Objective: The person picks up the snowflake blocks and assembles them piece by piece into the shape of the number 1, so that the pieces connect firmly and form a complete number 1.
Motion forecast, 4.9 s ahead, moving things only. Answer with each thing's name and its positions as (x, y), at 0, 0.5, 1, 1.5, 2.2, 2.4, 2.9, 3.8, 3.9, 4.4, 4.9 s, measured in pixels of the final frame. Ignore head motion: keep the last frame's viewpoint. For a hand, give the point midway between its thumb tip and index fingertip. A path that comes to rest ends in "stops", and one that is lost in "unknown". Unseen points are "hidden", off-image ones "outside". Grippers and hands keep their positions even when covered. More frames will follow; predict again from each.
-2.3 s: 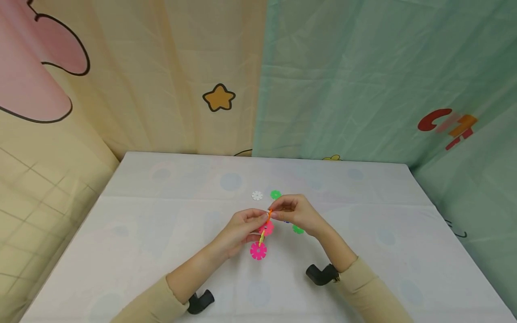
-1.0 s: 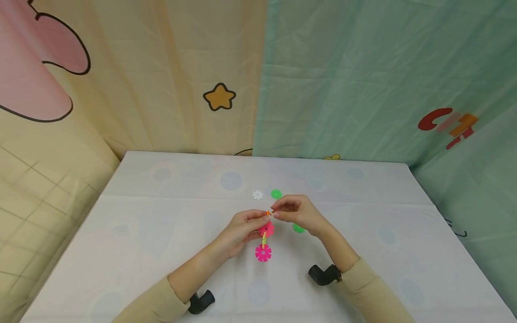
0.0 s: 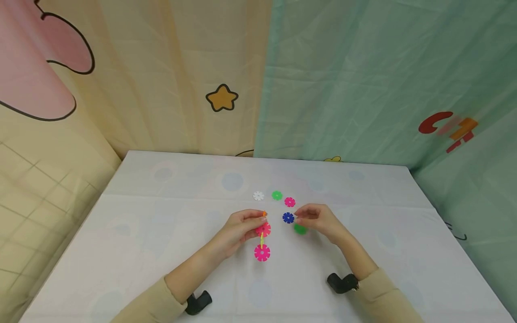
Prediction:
green snowflake block: (300, 229) (300, 229) (298, 228) (299, 228) (299, 229) (298, 229) (296, 226) (280, 213) (278, 212) (273, 207) (271, 207)
right hand: (295, 219) (299, 223) (298, 227) (298, 229) (298, 231) (298, 230) (295, 224) (279, 210) (276, 209) (271, 204) (269, 204)

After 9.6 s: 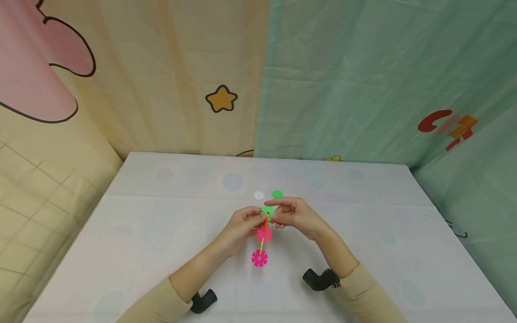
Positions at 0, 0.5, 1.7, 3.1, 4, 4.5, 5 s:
blue snowflake block: (288, 219) (288, 219) (288, 219) (283, 214) (272, 203) stops
right hand: (268, 212) (269, 213) (288, 210) (280, 214) (270, 200) stops

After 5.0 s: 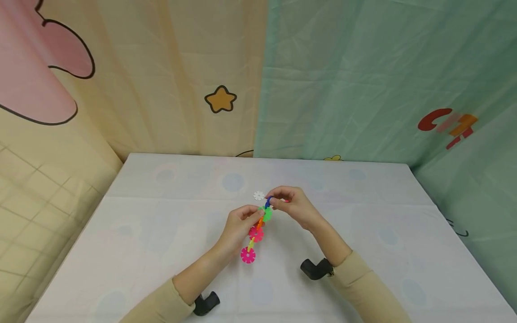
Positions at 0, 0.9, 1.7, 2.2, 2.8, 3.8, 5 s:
multicolored snowflake block chain: (255, 237) (253, 238) (254, 241) (257, 245) stops
green snowflake block: (267, 214) (266, 215) (264, 218) (267, 222) stops
right hand: (267, 201) (267, 202) (265, 205) (264, 207) (273, 201) (290, 196) (279, 200)

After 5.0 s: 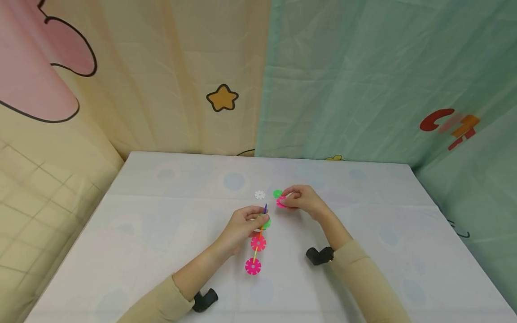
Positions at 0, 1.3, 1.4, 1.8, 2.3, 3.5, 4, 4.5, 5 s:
pink snowflake block: (282, 203) (269, 205) (270, 207) (269, 205) (271, 205) (269, 203) (264, 201) stops
right hand: (280, 200) (267, 203) (268, 205) (268, 204) (270, 203) (269, 199) (282, 194) (283, 193) (278, 194)

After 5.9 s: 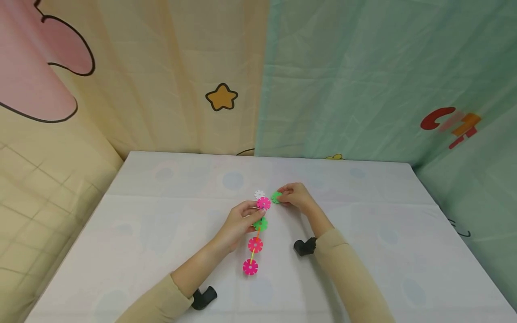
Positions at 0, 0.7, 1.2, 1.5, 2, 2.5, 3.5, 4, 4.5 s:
green snowflake block: (276, 197) (271, 192) stops

